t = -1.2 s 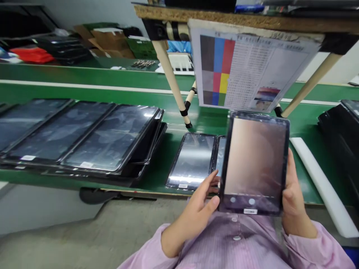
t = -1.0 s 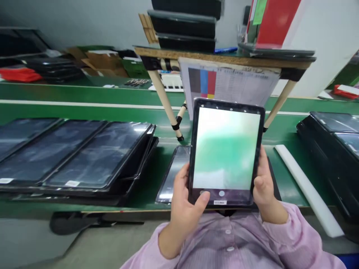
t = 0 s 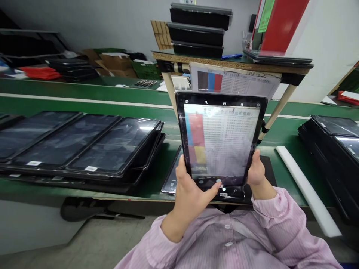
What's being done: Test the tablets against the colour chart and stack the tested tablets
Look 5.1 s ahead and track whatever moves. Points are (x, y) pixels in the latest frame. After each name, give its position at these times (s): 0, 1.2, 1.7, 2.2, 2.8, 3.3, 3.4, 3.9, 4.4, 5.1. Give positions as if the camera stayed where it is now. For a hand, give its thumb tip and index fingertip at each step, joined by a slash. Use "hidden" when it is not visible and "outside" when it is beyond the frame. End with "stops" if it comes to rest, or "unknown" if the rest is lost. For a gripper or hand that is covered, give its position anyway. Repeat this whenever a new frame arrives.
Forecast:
black tablet in plastic film: (220, 141) (202, 166) (194, 191) (209, 160) (223, 141) (222, 138) (222, 137) (214, 152) (235, 166) (277, 172)
right hand: (257, 146)/(230, 148) (200, 216)/(196, 155) (169, 239)/(181, 175) (238, 195)/(217, 145) (253, 143)/(234, 144) (252, 141)/(233, 145) (253, 142)/(234, 145) (257, 150)/(240, 136) (279, 157)/(270, 130) (304, 181)/(310, 150)

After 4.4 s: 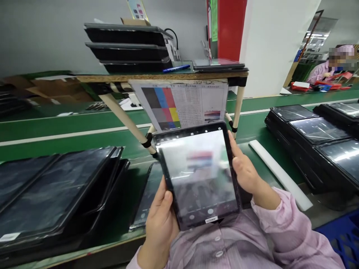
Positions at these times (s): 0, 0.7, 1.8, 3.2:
black tablet in plastic film: (199, 176) (241, 170) hidden (336, 174)
black tray of tablets: (319, 132) (319, 132) (315, 134) outside
left hand: (168, 187)/(165, 175) (216, 169)/(211, 156) (344, 185)/outside outside
right hand: (233, 157)/(226, 132) (262, 172)/(266, 140) unknown

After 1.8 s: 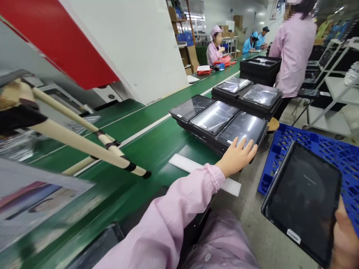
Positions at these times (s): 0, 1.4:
black tray of tablets: (216, 120) (254, 85)
left hand: (249, 155)/(256, 146) (243, 101)/(248, 79)

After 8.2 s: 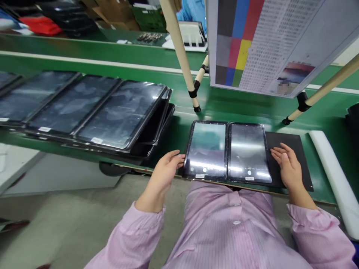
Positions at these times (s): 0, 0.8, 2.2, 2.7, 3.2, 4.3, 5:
black tablet in plastic film: (206, 150) (227, 128) (228, 129) (237, 145) (257, 143) (256, 159) (310, 172)
left hand: (182, 154)/(180, 150) (193, 148)/(195, 133) (192, 145)/(186, 123) (207, 155)/(197, 133) (228, 158)/(219, 134) (239, 152)/(233, 142) (203, 169)/(211, 155)
right hand: (280, 152)/(278, 144) (288, 143)/(265, 123) (301, 137)/(251, 128) (358, 151)/(328, 90) (279, 152)/outside (291, 176)/(281, 151) (338, 183)/(327, 171)

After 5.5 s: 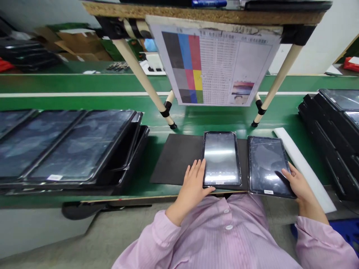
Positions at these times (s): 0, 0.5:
right hand: (279, 167)/(277, 160) (247, 175)/(248, 158)

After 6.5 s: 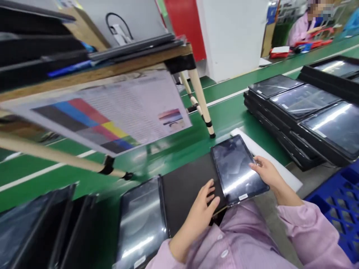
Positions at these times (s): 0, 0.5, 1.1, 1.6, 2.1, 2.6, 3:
black tablet in plastic film: (238, 169) (222, 175) (215, 182) (217, 192) (211, 190) (205, 194) (236, 174)
left hand: (218, 196)/(216, 183) (199, 175)/(196, 172) (202, 190)/(194, 179) (199, 211)/(191, 189) (194, 209)/(184, 189) (187, 197)/(186, 188) (222, 219)/(218, 189)
right hand: (247, 163)/(249, 163) (242, 196)/(234, 177) (230, 191)/(225, 179) (230, 185)/(241, 149) (224, 188)/(239, 144) (220, 197)/(220, 172) (249, 176)/(245, 163)

